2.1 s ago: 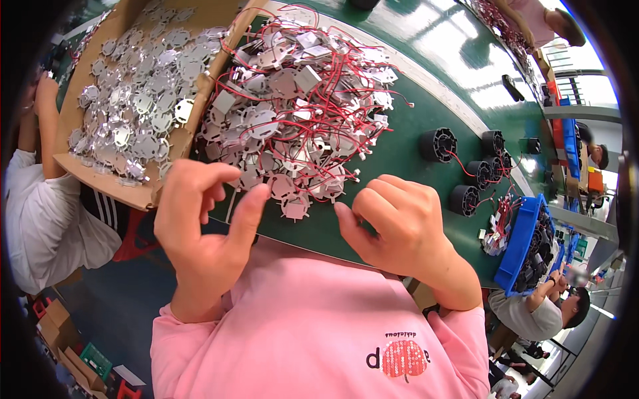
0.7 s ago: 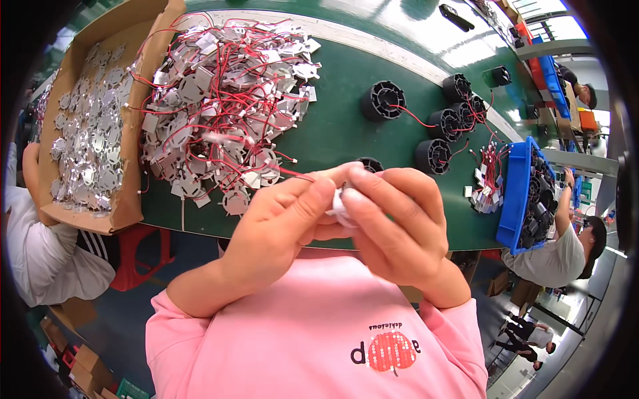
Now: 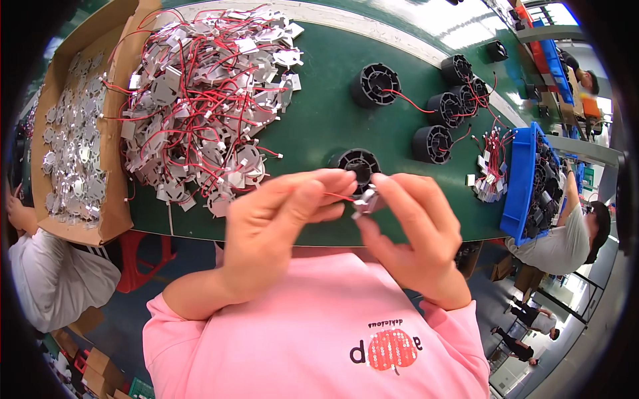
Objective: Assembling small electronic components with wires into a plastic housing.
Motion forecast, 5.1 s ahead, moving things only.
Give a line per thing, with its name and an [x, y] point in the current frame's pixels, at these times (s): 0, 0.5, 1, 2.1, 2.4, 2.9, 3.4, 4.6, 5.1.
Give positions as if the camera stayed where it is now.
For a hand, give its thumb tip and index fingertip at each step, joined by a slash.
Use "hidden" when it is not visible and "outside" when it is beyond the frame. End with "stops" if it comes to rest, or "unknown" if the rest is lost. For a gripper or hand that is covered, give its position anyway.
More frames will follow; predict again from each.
black round plastic housing: [357, 168] [357, 168] [354, 182] [369, 184] [364, 185] [357, 187] [350, 197] outside outside
white plate component with red wire: [366, 200] [361, 176] [360, 176] [371, 177] [364, 183] [359, 204] [352, 214] outside outside
black round plastic housing: [375, 86] [375, 86] [375, 86] [375, 86] [375, 86] [375, 86] [375, 86] [375, 86] [349, 160]
left hand: [313, 188]/[332, 163] [321, 199]/[326, 140] [344, 200]/[351, 149] [361, 194]/[363, 152] [355, 190]/[359, 148] [361, 215]/[365, 158] [354, 228]/[355, 171] [302, 186]/[328, 147] [338, 197]/[343, 166]
right hand: [369, 213]/[375, 177] [377, 183]/[361, 153] [378, 192]/[361, 164] [363, 193]/[366, 146] [358, 196]/[365, 153] [350, 211]/[361, 164] [352, 242]/[349, 183] outside [368, 161]/[373, 130]

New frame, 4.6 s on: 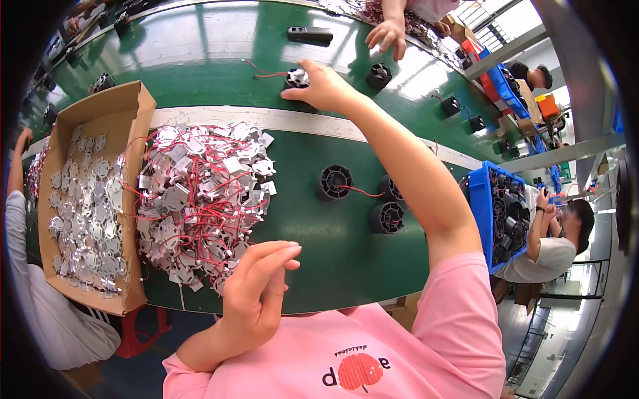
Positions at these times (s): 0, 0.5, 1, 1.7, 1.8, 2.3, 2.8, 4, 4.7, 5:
black round plastic housing: [297, 84] [231, 76] stops
white plate component with red wire: [298, 76] [231, 67] [231, 67] [231, 67] [231, 67] [231, 67] hidden hidden hidden hidden
black round plastic housing: [334, 183] [319, 241] [325, 250] [331, 237] [330, 242] [329, 240] [328, 238] [328, 238] [328, 238] [329, 243]
white plate component with red wire: hidden hidden hidden hidden hidden [179, 297] [233, 346] [325, 293] [324, 244] [327, 245]
left hand: [284, 272]/[298, 244] [314, 273]/[315, 248] [304, 262]/[304, 257] [294, 263]/[296, 261] [293, 280]/[290, 277] [228, 269]/[218, 258] [198, 237]/[259, 234] [317, 270]/[331, 274] [328, 272]/[316, 226] [323, 261]/[321, 219]
right hand: [290, 91]/[307, 71] [334, 241]/[336, 214] [323, 263]/[317, 225] [314, 233]/[317, 215] [302, 243]/[298, 233] [286, 260]/[264, 257] [312, 322]/[282, 284] [332, 287]/[327, 267] [350, 246]/[333, 231] [347, 254]/[332, 232]

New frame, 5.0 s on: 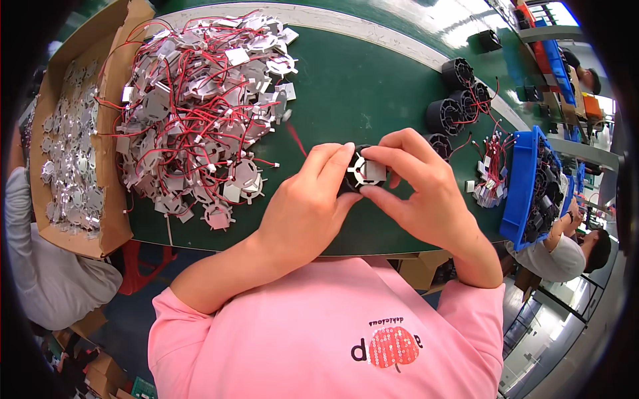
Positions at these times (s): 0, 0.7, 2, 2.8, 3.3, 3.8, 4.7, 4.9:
black round plastic housing: [361, 171] [364, 187] [414, 197] outside stops
white plate component with red wire: [367, 170] [378, 189] [448, 208] outside stops
black round plastic housing: [487, 41] [487, 41] [487, 41] [444, 15] [402, 231] [360, 228] [392, 216] [377, 179]
left hand: [348, 193]/[354, 137] [347, 196]/[341, 144] [340, 204]/[354, 181] [312, 195]/[335, 181] [359, 219]/[378, 186] [327, 200]/[342, 218] [323, 182]/[311, 217] [313, 179]/[304, 189]
right hand: [379, 189]/[365, 157] [351, 203]/[371, 153] [386, 208]/[393, 153] [448, 21]/[442, 10] [403, 240]/[375, 197] [377, 234]/[348, 150] [402, 233]/[399, 167] [391, 201]/[381, 148]

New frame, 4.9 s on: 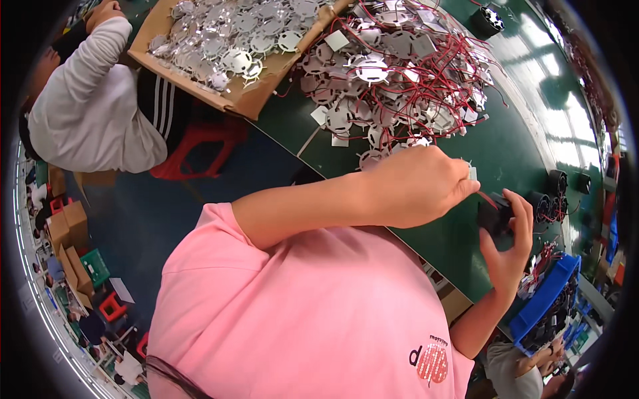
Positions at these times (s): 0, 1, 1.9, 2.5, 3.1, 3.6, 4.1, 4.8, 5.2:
white plate component with red wire: [470, 174] [470, 174] [470, 174] [523, 207] [498, 220] [504, 212] [493, 212] [491, 216] [494, 216]
left hand: [464, 186]/[449, 189] [476, 167]/[475, 150] [435, 166]/[445, 163] [503, 187]/[518, 180] [495, 200]/[506, 186] [453, 183]/[472, 148] [461, 215]/[492, 188] [472, 226]/[494, 193] [472, 225]/[481, 195]
right hand: [480, 239]/[499, 197] [516, 147]/[510, 156] [445, 180]/[449, 192] [528, 221]/[538, 210] [472, 224]/[503, 206] [493, 226]/[505, 202] [479, 221]/[492, 200] [464, 230]/[493, 198] [458, 231]/[495, 192]

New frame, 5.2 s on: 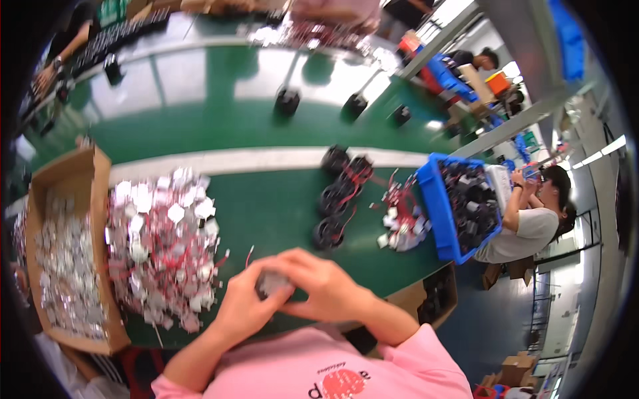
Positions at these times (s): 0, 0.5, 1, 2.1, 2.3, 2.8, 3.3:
black round plastic housing: [274, 285] [267, 299] [282, 285] [184, 123] [173, 125] stops
white plate component with red wire: [274, 283] [270, 298] [281, 285] [183, 114] [171, 119] stops
black round plastic housing: [288, 101] [288, 101] [288, 101] [288, 101] [247, 95] [295, 137] [288, 294]
black round plastic housing: [356, 104] [356, 104] [356, 104] [356, 104] [356, 104] [278, 100] [287, 215]
left hand: [288, 287]/[276, 261] [278, 296]/[279, 272] [266, 282]/[266, 268] [235, 284]/[240, 266] [232, 288]/[238, 271] [245, 289]/[247, 259] [256, 285]/[254, 256]
right hand: [285, 300]/[265, 263] [277, 309]/[258, 273] [286, 295]/[272, 253] [187, 124]/[199, 102] [239, 100]/[257, 84] [254, 102]/[275, 101] [243, 234]/[252, 189]

